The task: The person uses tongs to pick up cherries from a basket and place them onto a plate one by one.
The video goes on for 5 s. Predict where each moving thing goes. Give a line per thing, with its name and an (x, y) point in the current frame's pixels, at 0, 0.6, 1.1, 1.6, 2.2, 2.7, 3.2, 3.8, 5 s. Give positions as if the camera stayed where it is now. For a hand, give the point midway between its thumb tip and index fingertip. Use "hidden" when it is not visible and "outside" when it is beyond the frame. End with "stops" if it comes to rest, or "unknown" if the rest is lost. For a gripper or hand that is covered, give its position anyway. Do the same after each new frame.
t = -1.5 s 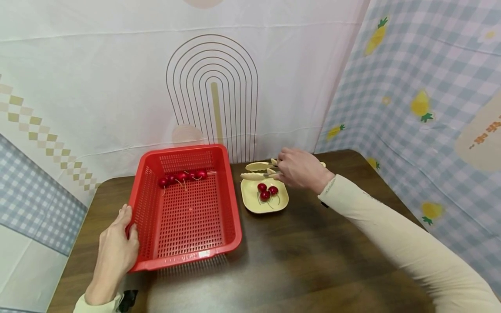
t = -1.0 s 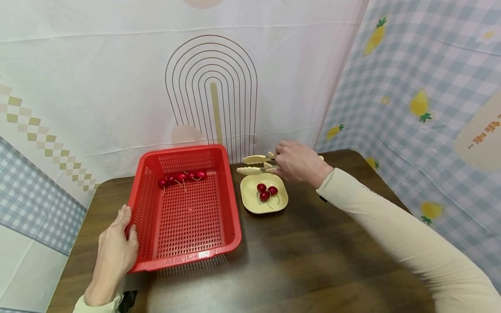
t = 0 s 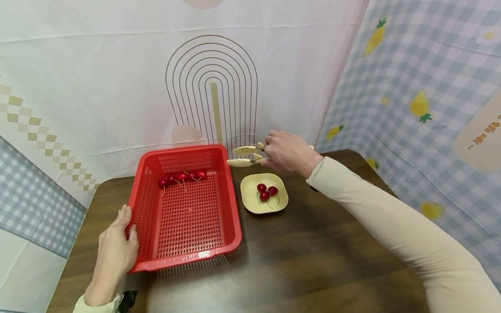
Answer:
cream kitchen tongs: (265, 156) (254, 154) (246, 156) (238, 159) (234, 159) (230, 160) (225, 161) (222, 165) (217, 168)
right hand: (270, 160) (259, 160) (252, 161) (245, 163) (239, 163) (236, 164) (232, 162) (229, 164) (221, 168)

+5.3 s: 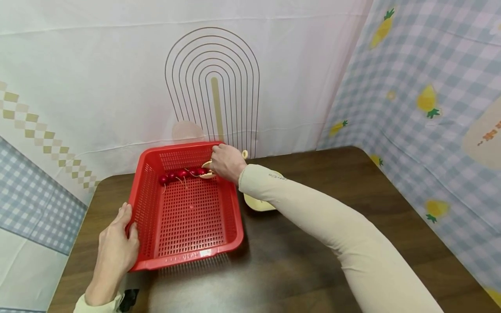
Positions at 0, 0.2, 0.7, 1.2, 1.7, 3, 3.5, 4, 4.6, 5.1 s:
cream kitchen tongs: (219, 166) (220, 166) (222, 162) (226, 161) (230, 161) (250, 160) (258, 160) (266, 160) (278, 161) (285, 171)
red cherry with stem: (202, 171) (202, 171) (202, 169) (204, 167) (207, 168) (217, 164) (223, 162) (229, 161) (239, 161) (247, 170)
right hand: (222, 166) (223, 166) (228, 163) (234, 162) (239, 163) (256, 165) (264, 166) (272, 164) (283, 165) (288, 173)

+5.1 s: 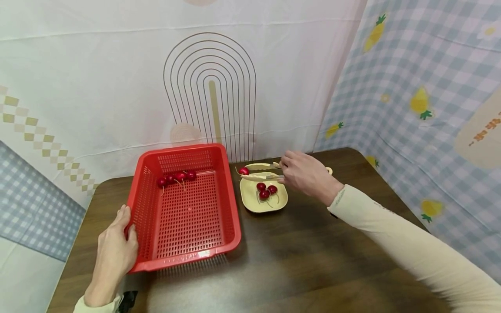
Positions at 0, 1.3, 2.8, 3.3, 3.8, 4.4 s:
cream kitchen tongs: (281, 172) (284, 177) (271, 154) (263, 151) (252, 151) (240, 153)
red cherry with stem: (244, 171) (250, 198) stops
right hand: (284, 174) (287, 179) (274, 158) (265, 156) (256, 157) (246, 159)

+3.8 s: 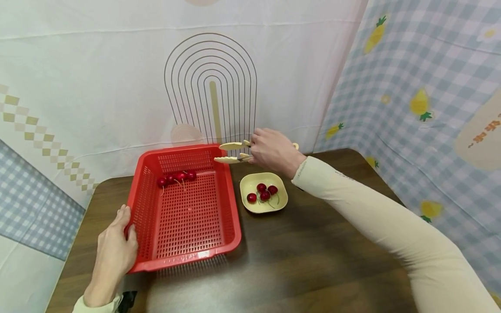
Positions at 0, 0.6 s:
cream kitchen tongs: (252, 151) (240, 154)
right hand: (257, 158) (246, 159)

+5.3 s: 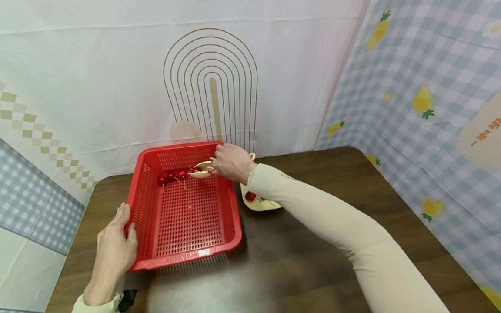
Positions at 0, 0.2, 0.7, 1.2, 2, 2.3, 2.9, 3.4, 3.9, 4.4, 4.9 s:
cream kitchen tongs: (217, 166) (220, 166) (225, 166) (233, 165) (243, 163) (248, 163) (258, 165) (270, 167) (278, 173) (286, 179) (285, 181)
red cherry with stem: (196, 170) (197, 171) (202, 170) (206, 168) (213, 166) (216, 165) (224, 165) (236, 166) (245, 171) (253, 179) (254, 181)
right hand: (222, 169) (225, 168) (232, 167) (238, 170) (250, 170) (253, 167) (262, 169) (274, 170) (282, 175) (287, 182) (287, 183)

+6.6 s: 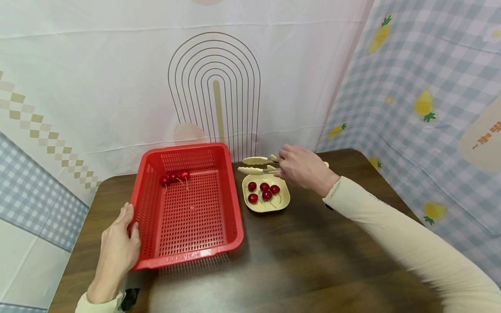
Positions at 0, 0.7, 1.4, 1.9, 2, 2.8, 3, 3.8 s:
cream kitchen tongs: (279, 165) (274, 157) (264, 155) (256, 155) (254, 155) (241, 158) (239, 158) (230, 160)
right hand: (282, 169) (277, 161) (267, 159) (261, 160) (259, 161) (247, 163) (245, 164) (237, 164)

